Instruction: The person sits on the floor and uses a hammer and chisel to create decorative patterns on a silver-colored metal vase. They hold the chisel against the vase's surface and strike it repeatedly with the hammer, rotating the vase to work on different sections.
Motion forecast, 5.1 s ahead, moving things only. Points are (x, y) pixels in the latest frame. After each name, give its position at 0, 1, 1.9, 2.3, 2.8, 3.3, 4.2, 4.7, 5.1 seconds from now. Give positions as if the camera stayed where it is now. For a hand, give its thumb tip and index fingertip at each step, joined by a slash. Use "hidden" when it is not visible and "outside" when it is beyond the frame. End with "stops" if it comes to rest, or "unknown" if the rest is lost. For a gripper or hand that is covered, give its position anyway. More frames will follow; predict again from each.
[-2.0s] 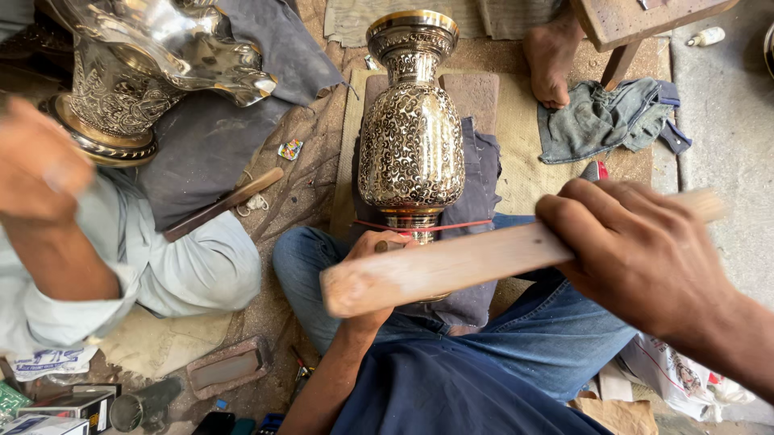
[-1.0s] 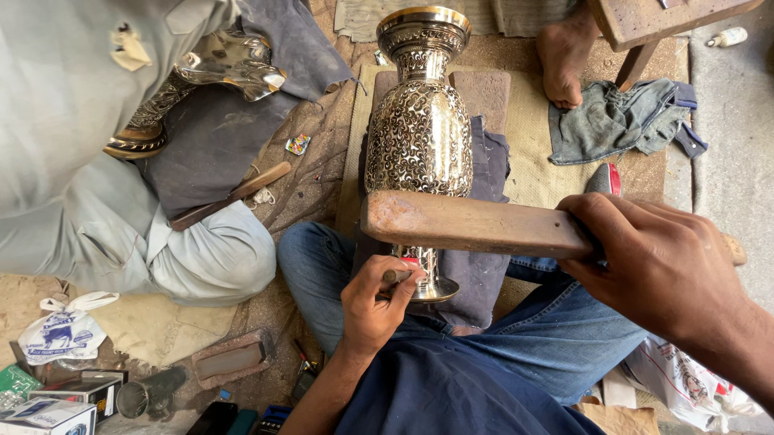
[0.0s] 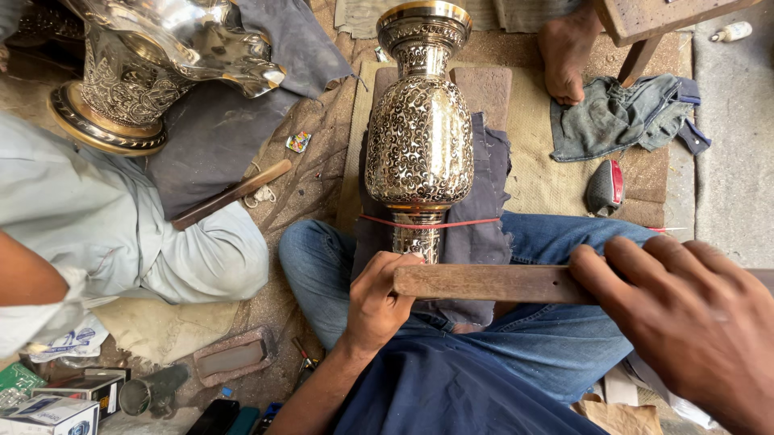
flat wooden mallet stick: (580, 284) (574, 288) (568, 249) (561, 223) (551, 246) (559, 242) (556, 245) (543, 244) (522, 194)
small metal chisel: hidden hidden (386, 267) (396, 256) (393, 263) (393, 262) (397, 255) (403, 248) (397, 243)
left hand: (425, 273)/(418, 258) (419, 272)/(419, 249) (409, 260)/(403, 245) (415, 259)/(406, 238) (417, 262)/(406, 245) (417, 262)/(407, 244) (417, 259)/(411, 238) (419, 257)/(407, 249) (412, 254)/(409, 227)
right hand: (619, 289)/(589, 248) (595, 305)/(595, 270) (598, 270)/(592, 227) (585, 252)/(584, 205) (562, 256)/(546, 223) (559, 247)/(540, 207) (552, 263)/(538, 224) (554, 271)/(543, 237) (521, 250)/(521, 206)

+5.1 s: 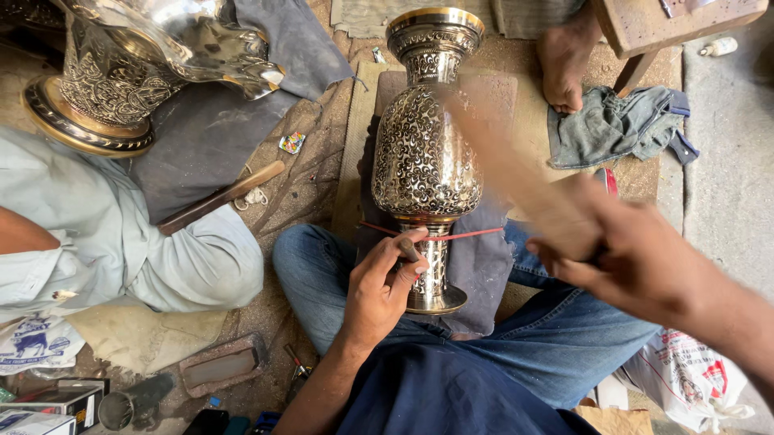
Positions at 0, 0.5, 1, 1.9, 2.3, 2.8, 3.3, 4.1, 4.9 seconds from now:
flat wooden mallet stick: (544, 205) (555, 204) (570, 179) (579, 251) (574, 245) (580, 244) (560, 226) (557, 214) (569, 247)
small metal chisel: (409, 250) (405, 241) (414, 242) (415, 245) (423, 237) (415, 242) (419, 236) (435, 232) (439, 233)
left hand: (424, 262)/(422, 234) (419, 256)/(409, 221) (426, 257)/(419, 232) (431, 256)/(423, 239) (434, 256)/(431, 231) (434, 256)/(423, 236) (431, 246)/(426, 236) (442, 254)/(437, 224) (441, 254)/(442, 224)
right hand: (542, 262)/(543, 218) (557, 239)/(570, 205) (549, 261)/(538, 240) (593, 268)/(597, 250) (586, 271)/(595, 252) (575, 262)/(576, 231) (553, 252)/(571, 217) (549, 258)/(565, 225) (566, 274)/(567, 232)

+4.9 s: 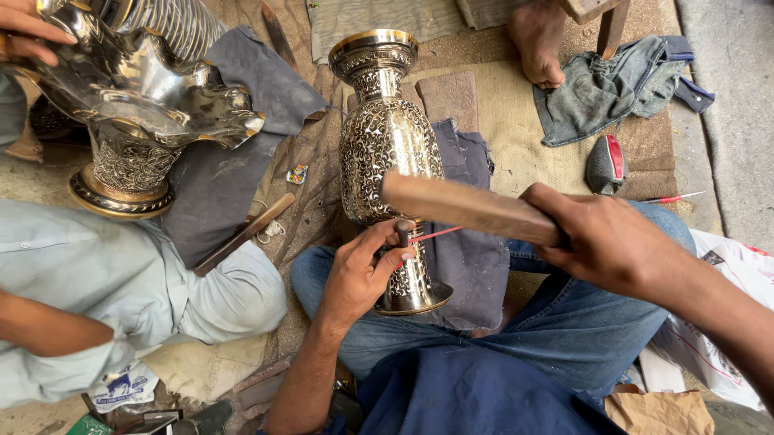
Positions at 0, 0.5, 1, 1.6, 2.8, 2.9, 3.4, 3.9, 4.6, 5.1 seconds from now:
flat wooden mallet stick: (532, 225) (541, 229) (562, 234) (542, 217) (564, 222) (551, 234) (568, 220) (558, 238) (551, 237) (582, 217)
small metal chisel: (404, 233) (403, 233) (406, 235) (410, 233) (436, 219) (430, 221) (443, 213) (438, 213) (444, 219) (451, 212)
left hand: (410, 252)/(406, 224) (408, 252)/(406, 223) (411, 251)/(406, 227) (413, 247)/(412, 224) (434, 240)/(431, 210) (434, 238)/(428, 210) (439, 235)/(440, 203) (439, 240)/(438, 206) (440, 238)/(438, 211) (443, 232)/(444, 204)
right hand: (535, 251)/(527, 210) (554, 258)/(556, 228) (559, 257)/(550, 214) (541, 250)/(548, 213) (558, 259)/(560, 220) (566, 265)/(567, 230) (560, 257)/(564, 219) (564, 267)/(575, 239) (557, 267)/(564, 237) (568, 251)/(589, 211)

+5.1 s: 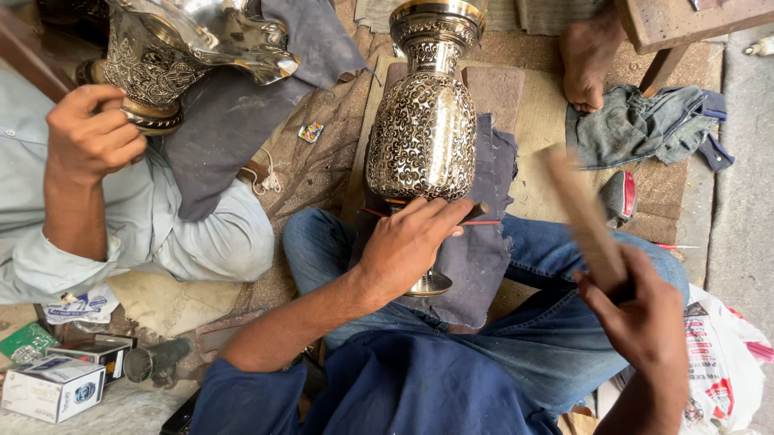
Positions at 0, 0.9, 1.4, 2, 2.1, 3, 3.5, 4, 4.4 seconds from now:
flat wooden mallet stick: (599, 250) (573, 274) (595, 272) (591, 274) (562, 279) (585, 250) (683, 276) (596, 246) (566, 257)
small metal chisel: (474, 211) (474, 214) (477, 215) (478, 218) (481, 216) (447, 220) stops
left hand: (461, 229)/(470, 201) (458, 232)/(469, 204) (459, 232)/(470, 204) (459, 234)/(473, 207) (459, 233)/(473, 207) (446, 239)/(444, 211) (447, 241)/(447, 211) stops
right hand: (575, 279)/(607, 246) (572, 305)/(592, 275) (571, 308)/(593, 276) (568, 311)/(590, 280) (567, 313)/(588, 285) (568, 284)/(589, 261) (628, 272)/(657, 246) (573, 286)/(589, 252) (571, 292)/(586, 256)

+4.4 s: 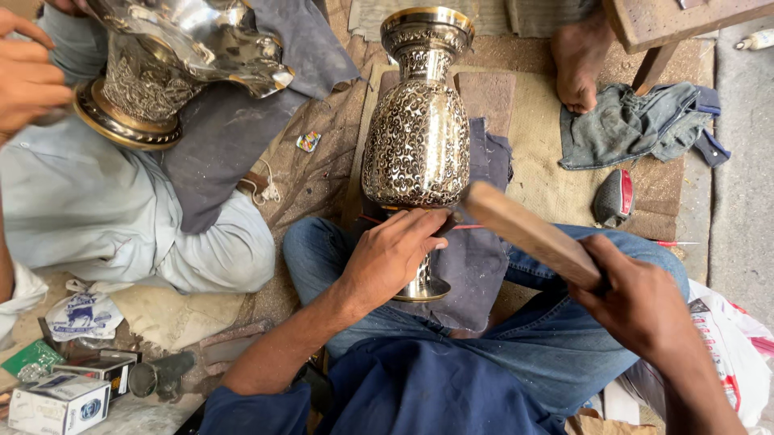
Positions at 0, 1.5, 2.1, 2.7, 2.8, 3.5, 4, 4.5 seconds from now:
flat wooden mallet stick: (562, 254) (529, 240) (570, 234) (565, 249) (567, 247) (573, 264) (584, 261) (567, 266)
left hand: (445, 243)/(447, 212) (444, 242)/(450, 211) (440, 251)/(439, 223) (442, 251)/(441, 222) (442, 252)/(443, 224) (441, 253)/(446, 223) (445, 256)/(451, 225) (445, 255)/(455, 227)
right hand: (569, 288)/(582, 252) (528, 272)/(534, 238) (563, 266)/(584, 244) (561, 278)/(568, 248) (561, 282)/(579, 254) (579, 294)/(596, 267) (576, 300)/(582, 277) (573, 298)/(589, 271)

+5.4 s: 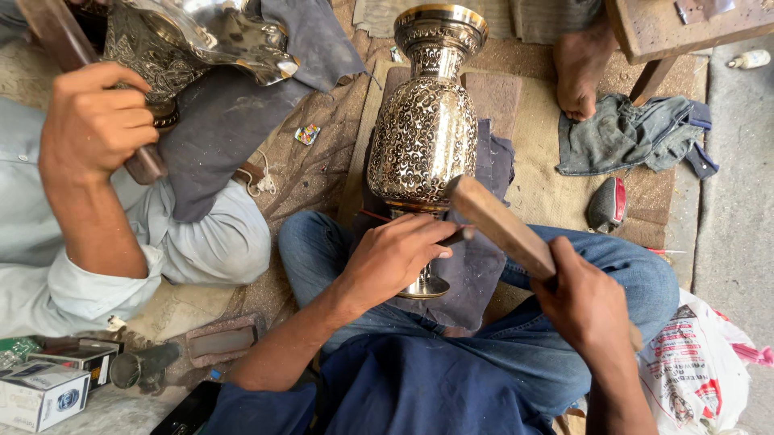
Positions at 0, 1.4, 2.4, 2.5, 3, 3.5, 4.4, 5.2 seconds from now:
flat wooden mallet stick: (538, 260) (556, 263) (564, 248) (569, 251) (572, 259) (561, 264) (581, 268) (578, 281)
small metal chisel: (460, 236) (396, 249) (401, 239) (399, 239) (399, 250) (394, 266) (442, 251) (449, 247)
left hand: (445, 251)/(449, 230) (408, 252)/(399, 236) (414, 247)/(405, 225) (411, 247)/(402, 223) (416, 249)/(408, 230) (418, 251)/(408, 235) (437, 262)/(440, 243) (445, 262)/(449, 237)
right hand: (538, 282)/(557, 265) (582, 287)/(590, 244) (595, 260)/(595, 236) (592, 273)/(591, 229) (604, 266)/(598, 248) (581, 298)/(568, 233) (575, 285)/(597, 259) (559, 307)/(591, 291)

